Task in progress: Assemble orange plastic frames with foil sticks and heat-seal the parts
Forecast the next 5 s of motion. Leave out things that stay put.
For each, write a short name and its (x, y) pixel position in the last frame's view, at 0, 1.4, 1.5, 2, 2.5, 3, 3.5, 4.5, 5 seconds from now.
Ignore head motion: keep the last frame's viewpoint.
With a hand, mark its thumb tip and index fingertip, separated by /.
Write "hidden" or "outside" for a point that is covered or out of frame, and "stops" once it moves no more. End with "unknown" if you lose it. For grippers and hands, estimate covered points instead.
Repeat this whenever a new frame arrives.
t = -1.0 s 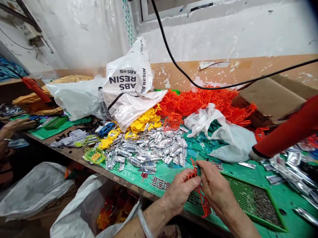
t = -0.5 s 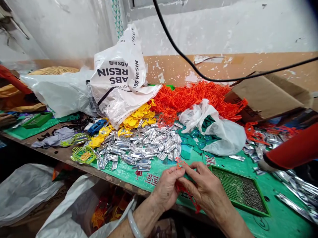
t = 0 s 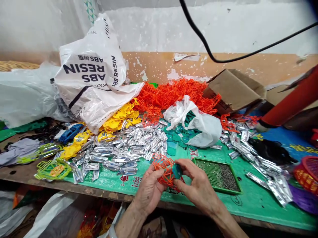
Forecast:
orange plastic lattice frame: (166, 173) (168, 171) (168, 171) (166, 171) (170, 173) (168, 173) (168, 173) (170, 178) (171, 180)
teal translucent plastic piece: (177, 171) (174, 174) (174, 174) (172, 173) (179, 171) (174, 175) (173, 176) (175, 180) (175, 183)
left hand: (166, 169)/(166, 161) (170, 168)/(172, 164) (170, 169)/(171, 164) (168, 169)/(169, 164) (168, 168)/(170, 166) (169, 169)/(171, 166) (170, 172)/(171, 168) (179, 182)/(176, 172) (179, 183)/(176, 175)
right hand: (178, 178)/(173, 164) (175, 179)/(173, 157) (174, 179)/(172, 157) (172, 178)/(170, 164) (177, 176)/(178, 165) (172, 181)/(172, 169) (173, 184)/(172, 171) (176, 189)/(172, 178) (178, 189)/(173, 178)

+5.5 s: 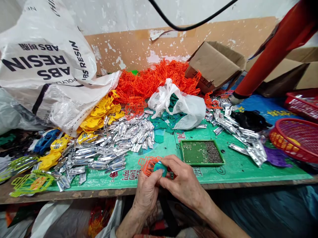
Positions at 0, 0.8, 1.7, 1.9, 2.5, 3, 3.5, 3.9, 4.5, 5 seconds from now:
orange plastic lattice frame: (155, 167) (161, 172) (172, 173) stops
teal translucent plastic piece: (160, 169) (164, 171) (174, 172) (175, 171) stops
red corded electric screwdriver: (273, 56) (273, 56) (239, 108) (245, 110) (245, 113) (243, 114) (243, 114) (262, 106) (263, 133) (254, 134)
left hand: (162, 169)/(162, 162) (168, 168)/(163, 164) (178, 169)/(176, 169) (179, 168)/(176, 165) (179, 169)/(176, 166) (180, 169)/(177, 166) (181, 170)/(180, 169) stops
right hand: (161, 177)/(156, 166) (258, 94)/(298, 72) (206, 122)/(210, 115) (211, 122)/(215, 116) (212, 123)/(217, 123) (213, 123)/(218, 123) (213, 124)/(217, 117) (221, 118)/(227, 117) (206, 152)/(218, 117) (198, 155)/(208, 124)

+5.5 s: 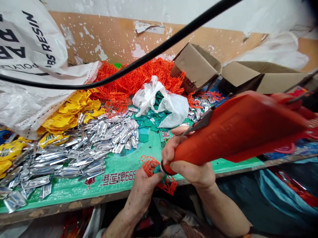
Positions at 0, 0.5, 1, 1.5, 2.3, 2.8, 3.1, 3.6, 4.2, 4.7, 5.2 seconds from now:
orange plastic lattice frame: (158, 174) (158, 171) (160, 170) (159, 171) (158, 170) (157, 169) (156, 169) (155, 169) (157, 169) (155, 165) (156, 166)
teal translucent plastic piece: (160, 172) (161, 172) (161, 170) (161, 170) (159, 167) (158, 168) (158, 167) (157, 167) (159, 169) (158, 166) (158, 166)
red corded electric screwdriver: (229, 136) (252, 111) (228, 116) (223, 119) (234, 116) (250, 123) (245, 127) (239, 128) (258, 119) (215, 114) (211, 115)
left hand: (165, 172)/(165, 172) (166, 172)/(166, 166) (165, 168)/(163, 162) (164, 168)/(162, 164) (162, 164)/(160, 160) (161, 165)/(161, 160) (161, 165)/(161, 160) (161, 166)/(160, 161) (162, 167)/(161, 162) (161, 164)/(159, 156) (161, 164)/(159, 157)
right hand: (168, 163)/(173, 132) (198, 132)/(202, 132) (196, 126)/(199, 127) (195, 128)/(198, 129) (201, 127)/(204, 126) (193, 146)/(203, 125) (187, 148)/(193, 124) (183, 151)/(192, 126) (196, 139)/(205, 120) (187, 124)/(189, 126) (185, 124)/(188, 125)

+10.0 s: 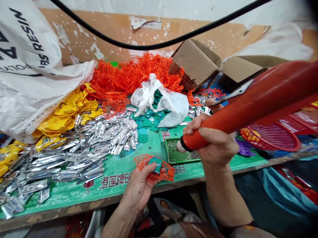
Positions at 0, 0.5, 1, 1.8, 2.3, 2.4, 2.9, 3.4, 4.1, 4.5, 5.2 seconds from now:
orange plastic lattice frame: (155, 167) (154, 169) (154, 169) (152, 168) (153, 185) (150, 189) (143, 185) (137, 179) (136, 179) (132, 180) (130, 178)
teal translucent plastic piece: (156, 165) (155, 165) (155, 166) (154, 167) (154, 183) (153, 189) (143, 184) (137, 177) (134, 175) (130, 177) (129, 177)
red corded electric screwdriver: hidden hidden hidden hidden (262, 124) (249, 117) (263, 42) stops
left hand: (156, 163)/(153, 161) (156, 163)/(155, 161) (157, 163)/(156, 160) (155, 161)/(156, 159) (147, 175)/(152, 172) (150, 182)/(152, 174) (140, 180)/(143, 169) (132, 172)/(133, 161) (130, 170)/(132, 161) (126, 171)/(129, 163) (123, 173)/(123, 166)
right hand: (198, 129)/(205, 123) (186, 157)/(191, 121) (181, 160)/(186, 131) (172, 170)/(176, 135) (189, 126)/(195, 124) (191, 119)/(199, 116) (182, 124)/(198, 109) (141, 136)/(140, 134) (135, 138)/(134, 134) (132, 139)/(131, 135) (130, 141)/(132, 137)

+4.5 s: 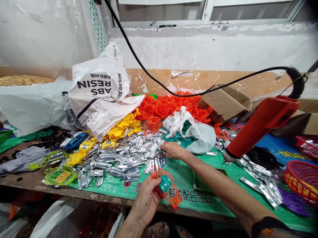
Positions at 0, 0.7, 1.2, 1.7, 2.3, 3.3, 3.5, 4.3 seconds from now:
orange plastic lattice frame: (166, 188) (165, 185) (162, 173) (164, 177) (178, 174) (183, 181) (184, 182) (182, 184)
silver foil stick: hidden (163, 148) (170, 158) (174, 175) (176, 177) hidden hidden hidden
left hand: (163, 177)/(164, 172) (160, 178)/(160, 173) (160, 179)/(161, 171) (165, 181)/(163, 172) (174, 181)/(178, 179) (178, 201)/(188, 196) (177, 202)/(188, 198) (178, 201)/(189, 201)
right hand: (163, 154)/(162, 151) (161, 155)/(162, 153) (168, 162)/(170, 159) (175, 181)/(172, 166) (177, 178)/(179, 176) (195, 196)/(194, 193) (196, 197)/(195, 196) (193, 200)/(190, 194)

